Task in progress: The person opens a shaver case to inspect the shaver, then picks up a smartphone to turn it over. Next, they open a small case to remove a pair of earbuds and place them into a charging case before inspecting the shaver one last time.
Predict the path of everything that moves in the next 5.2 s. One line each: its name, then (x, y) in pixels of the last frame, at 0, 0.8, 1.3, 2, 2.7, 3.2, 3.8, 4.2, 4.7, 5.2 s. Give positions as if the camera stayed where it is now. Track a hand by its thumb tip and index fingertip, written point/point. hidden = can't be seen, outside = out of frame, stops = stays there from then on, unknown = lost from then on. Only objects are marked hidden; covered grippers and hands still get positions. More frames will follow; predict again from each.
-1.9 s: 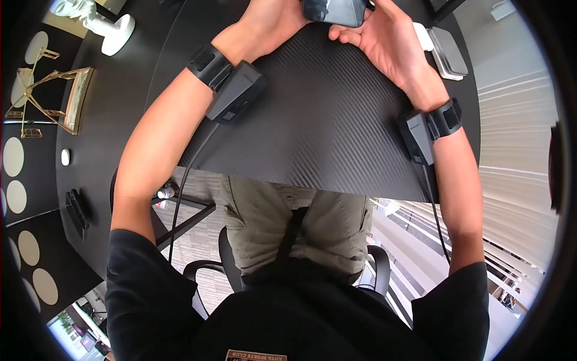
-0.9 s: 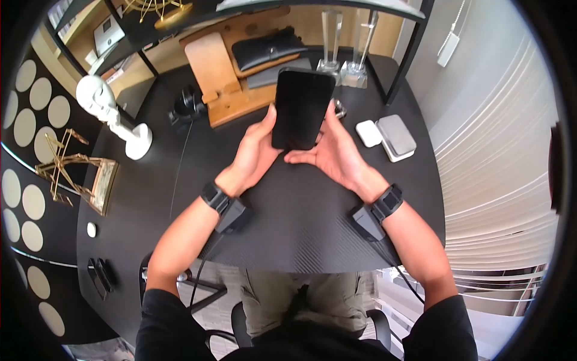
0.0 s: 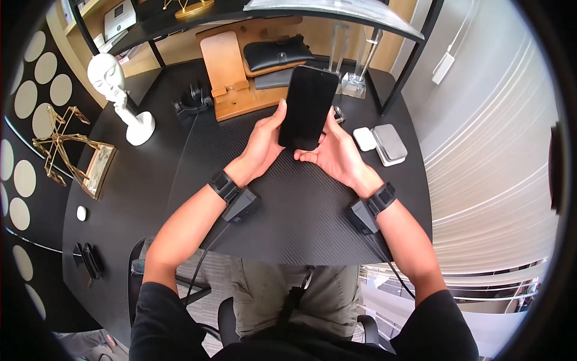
right hand: (336, 107)/(299, 119) (330, 110)/(297, 124) stops

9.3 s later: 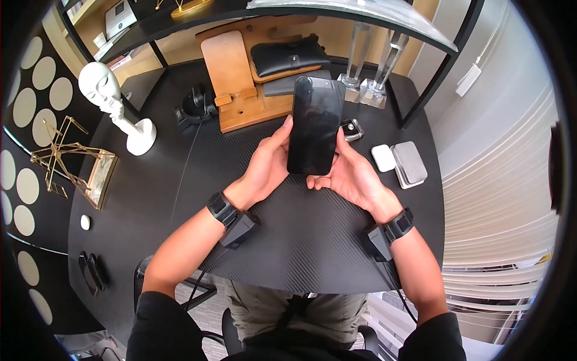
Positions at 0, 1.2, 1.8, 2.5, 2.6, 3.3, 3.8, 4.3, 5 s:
dark gray smartphone: (316, 125) (316, 126) (312, 142) (299, 139) (296, 138) (305, 130) (309, 134) (312, 139) (317, 143)
left hand: (284, 118)/(314, 123) (286, 117)/(316, 126) (301, 133)/(320, 138) (296, 136)/(304, 118) (290, 132)/(298, 114) (282, 124)/(300, 123) (284, 122)/(304, 117) (283, 123)/(305, 120) (297, 135)/(315, 133)
right hand: (345, 129)/(308, 146) (345, 129)/(308, 148) (337, 135)/(314, 156) (332, 142)/(308, 137) (329, 144)/(309, 136) (326, 141)/(301, 143) (319, 149)/(311, 130) (317, 161)/(311, 138) (312, 174)/(311, 152)

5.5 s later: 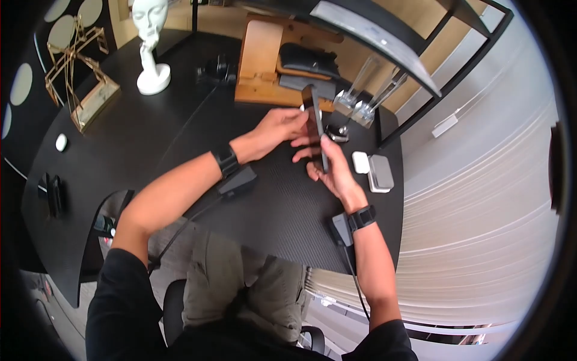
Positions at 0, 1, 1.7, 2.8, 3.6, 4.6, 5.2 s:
left hand: (308, 115)/(317, 121) (307, 109)/(310, 131) (308, 109)/(314, 130) (311, 109)/(320, 129) stops
right hand: (324, 135)/(302, 132) (349, 123)/(313, 121) (347, 124)/(311, 125) (354, 123)/(316, 119) stops

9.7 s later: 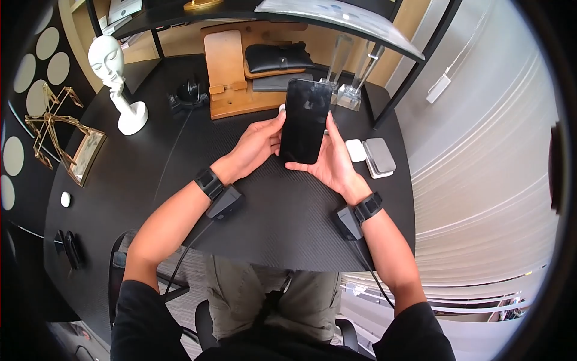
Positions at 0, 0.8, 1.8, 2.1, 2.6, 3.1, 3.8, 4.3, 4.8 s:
dark gray smartphone: (305, 121) (306, 122) (299, 127) (297, 127) (287, 131) (281, 130) (279, 128) (282, 129) (284, 128)
left hand: (281, 111)/(297, 126) (282, 111)/(299, 126) (278, 111)/(301, 127) (276, 108)/(302, 116) (266, 103)/(306, 117) (255, 99)/(299, 112) (253, 95)/(295, 106) (257, 96)/(297, 107) (260, 96)/(303, 111)
right hand: (332, 112)/(292, 119) (335, 112)/(292, 121) (313, 125)/(289, 134) (292, 155)/(287, 145) (283, 163)/(280, 157) (282, 167)/(279, 157) (284, 162)/(277, 153) (284, 162)/(276, 152) (318, 120)/(280, 134)

